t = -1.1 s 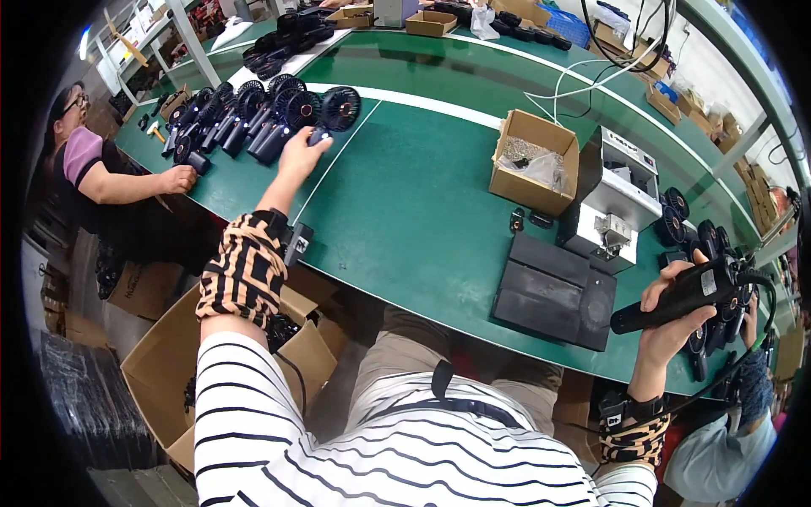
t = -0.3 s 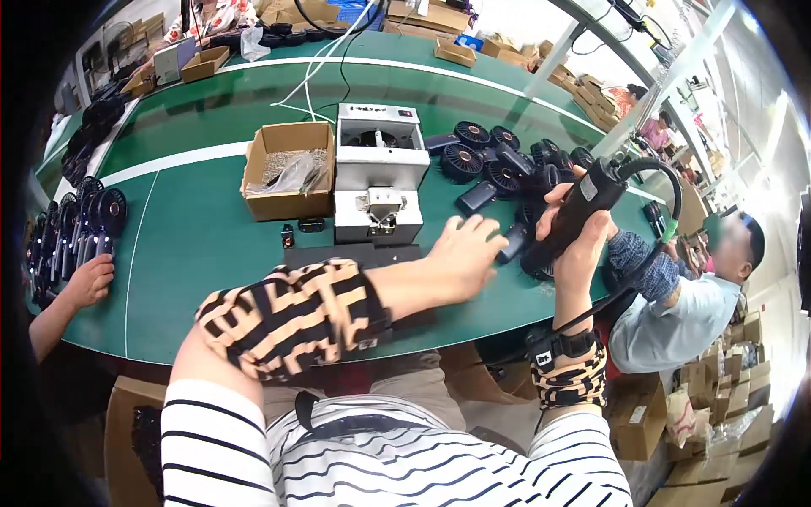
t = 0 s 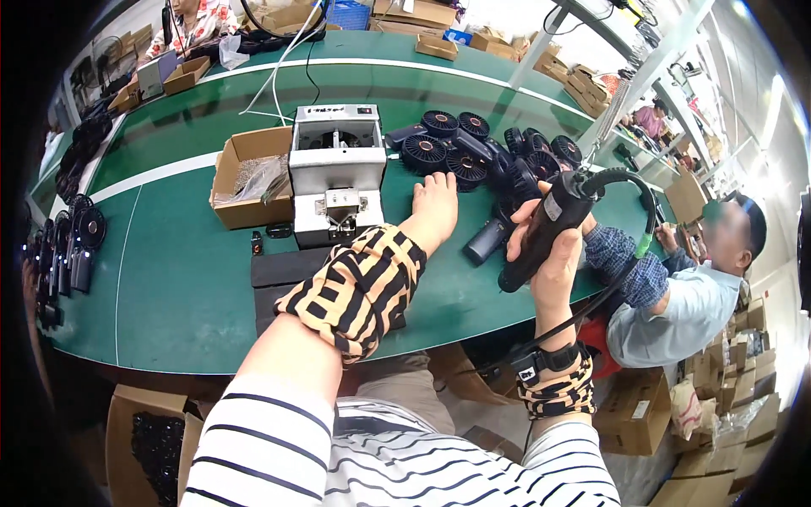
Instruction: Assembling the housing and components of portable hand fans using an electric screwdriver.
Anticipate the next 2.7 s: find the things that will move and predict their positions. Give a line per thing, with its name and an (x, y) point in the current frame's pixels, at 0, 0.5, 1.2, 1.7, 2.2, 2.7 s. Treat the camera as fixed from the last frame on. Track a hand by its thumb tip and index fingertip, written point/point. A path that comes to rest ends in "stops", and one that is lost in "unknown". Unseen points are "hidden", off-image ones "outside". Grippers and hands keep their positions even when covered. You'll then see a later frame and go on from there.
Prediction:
dark navy portable hand fan: (456, 176) (401, 272) (335, 280) (340, 278) (362, 285) (357, 284)
black electric screwdriver: (547, 228) (510, 208) (430, 177) (442, 171) (446, 178) (464, 62)
left hand: (445, 199)/(446, 176) (353, 314)/(376, 267) (293, 313)/(309, 276) (302, 314)/(307, 272) (326, 319)/(334, 280) (332, 313)/(337, 276)
right hand: (581, 233)/(545, 178) (548, 190)/(501, 148) (486, 174)/(434, 167) (486, 165)/(444, 145) (487, 173)/(426, 133) (408, 126)/(400, 102)

